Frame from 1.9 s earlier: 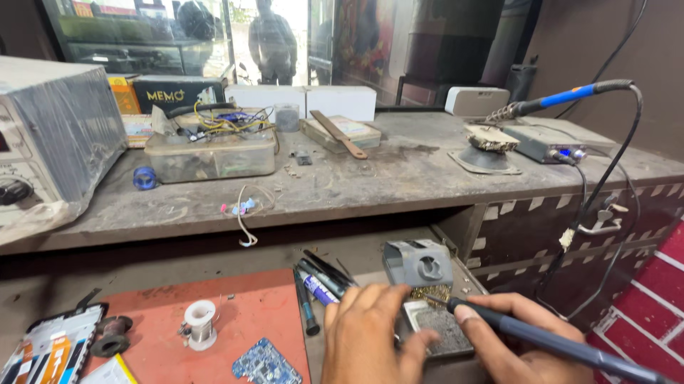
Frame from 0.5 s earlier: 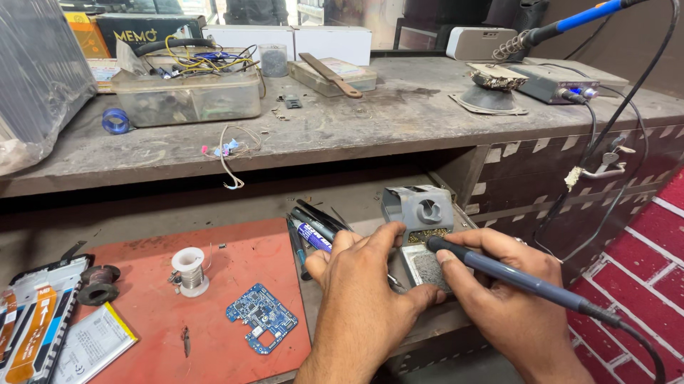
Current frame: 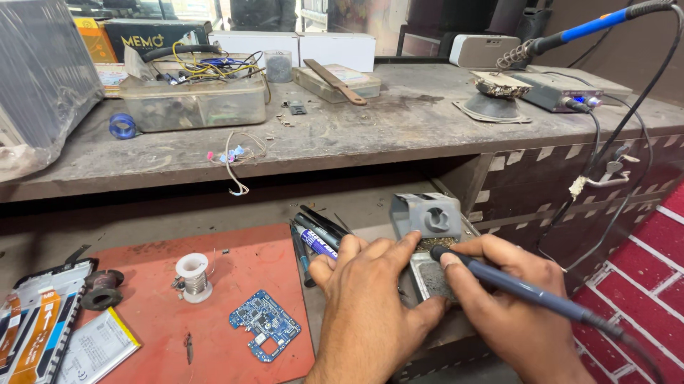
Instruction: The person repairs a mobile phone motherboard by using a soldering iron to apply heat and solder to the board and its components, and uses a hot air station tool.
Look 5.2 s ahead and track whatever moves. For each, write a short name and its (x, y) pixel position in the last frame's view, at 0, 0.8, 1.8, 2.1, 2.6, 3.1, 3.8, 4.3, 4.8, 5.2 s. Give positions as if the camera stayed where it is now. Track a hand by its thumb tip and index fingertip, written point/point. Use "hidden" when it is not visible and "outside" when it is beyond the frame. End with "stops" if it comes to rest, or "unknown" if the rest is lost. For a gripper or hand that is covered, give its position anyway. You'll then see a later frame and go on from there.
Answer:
grey-blue soldering iron: (515, 286) (507, 273) (517, 265) (529, 274) (520, 264) (521, 262) (527, 255) (533, 263) (534, 256) (526, 253)
left hand: (439, 305)/(413, 234) (446, 291)/(419, 222) (451, 281)/(427, 216) (452, 284)/(429, 218) (457, 279)/(434, 217) (457, 278)/(435, 215) (459, 276)/(437, 213) (460, 276)/(437, 214) (462, 278)/(442, 213) (465, 271)/(443, 211)
right hand: (448, 258)/(454, 248) (449, 251)/(456, 234) (457, 242)/(461, 233) (469, 250)/(474, 237) (468, 244)/(475, 230) (466, 240)/(471, 228) (477, 236)/(474, 233) (478, 237)/(484, 227) (479, 237)/(484, 228) (475, 233)/(479, 221)

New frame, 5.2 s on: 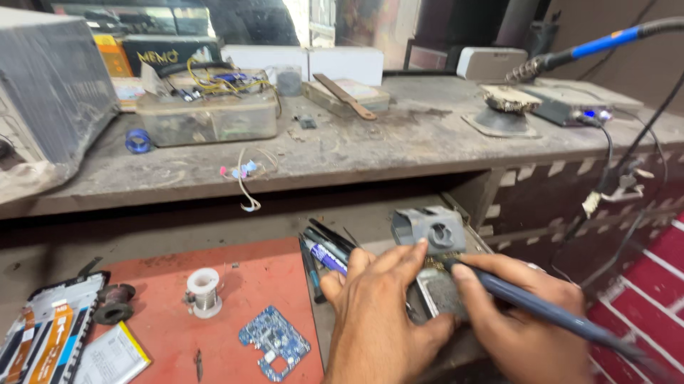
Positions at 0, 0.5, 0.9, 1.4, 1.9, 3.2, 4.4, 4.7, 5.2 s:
grey-blue soldering iron: (526, 300) (529, 307) (521, 311) (546, 306) (535, 316) (525, 308) (513, 303) (516, 301) (519, 296)
right hand: (462, 272)/(466, 257) (462, 276)/(465, 262) (459, 278)/(467, 265) (476, 278)/(477, 266) (471, 281)/(474, 267) (464, 277)/(467, 267) (453, 278)/(456, 268) (454, 278)/(458, 269) (458, 275)/(458, 268)

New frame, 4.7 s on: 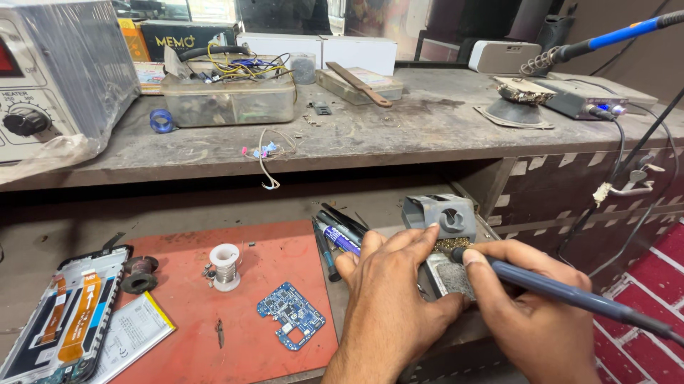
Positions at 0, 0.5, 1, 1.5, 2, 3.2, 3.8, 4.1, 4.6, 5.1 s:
grey-blue soldering iron: (540, 284) (542, 280) (526, 282) (527, 283) (548, 284) (434, 334) (426, 329) (423, 320) (415, 313) (415, 320)
white spool of solder wire: (224, 267) (224, 267) (224, 267) (224, 267) (224, 267) (224, 267) (224, 267) (211, 352) (220, 374) (233, 374)
left hand: (457, 303)/(432, 232) (459, 304)/(433, 229) (451, 299)/(429, 231) (453, 301)/(429, 231) (460, 302)/(430, 227) outside/(266, 339) outside/(210, 331) (216, 365)/(201, 310) outside/(217, 331) outside/(232, 344)
right hand: (473, 258)/(477, 250) (477, 256)/(477, 250) (464, 255)/(467, 248) (471, 257)/(476, 248) (487, 250)/(487, 245) (387, 323)/(385, 314) (374, 326)/(372, 320) (374, 315)/(365, 308) (363, 315)/(368, 322) (358, 320)/(368, 329)

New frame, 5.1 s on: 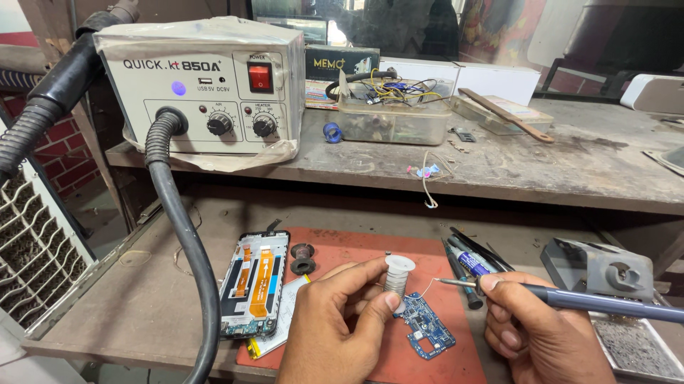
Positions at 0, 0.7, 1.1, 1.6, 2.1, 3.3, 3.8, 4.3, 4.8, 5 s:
grey-blue soldering iron: (560, 298) (560, 299) (558, 299) (557, 300) (556, 301) (582, 315) (589, 327) (571, 333) (564, 360) (563, 357)
white spool of solder wire: (397, 279) (398, 283) (395, 283) (395, 284) (393, 283) (370, 263) stops
blue phone motherboard: (425, 324) (425, 324) (425, 324) (425, 324) (425, 324) (425, 324) (421, 329) (415, 334) (405, 330) (403, 329)
left hand: (390, 299)/(391, 261) (394, 300)/(394, 270) (391, 301)/(389, 269) (389, 301)/(389, 271) (387, 302)/(388, 270) (434, 370)/(414, 297) (420, 360)/(397, 281) (439, 366)/(394, 289) (397, 359)/(401, 299) (397, 351)/(398, 298)
right hand: (492, 285)/(501, 297) (490, 286)/(498, 298) (489, 288)/(494, 298) (488, 290)/(496, 302) (487, 291)/(495, 301) (520, 292)/(500, 282) (521, 309)/(511, 290) (490, 319)/(493, 296) (489, 341)/(494, 319) (480, 350)/(485, 332)

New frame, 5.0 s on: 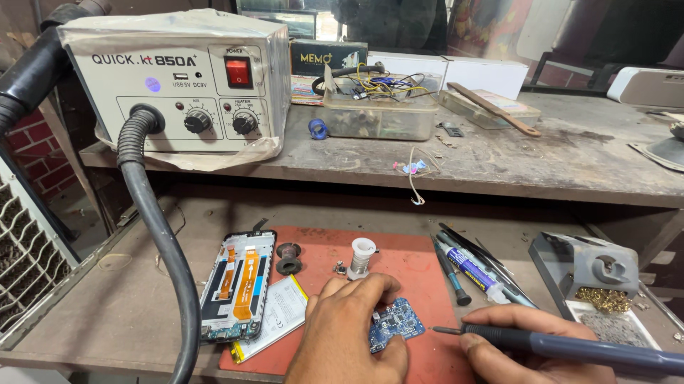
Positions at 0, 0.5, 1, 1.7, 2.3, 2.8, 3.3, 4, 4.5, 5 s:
grey-blue soldering iron: (550, 345) (540, 346) stops

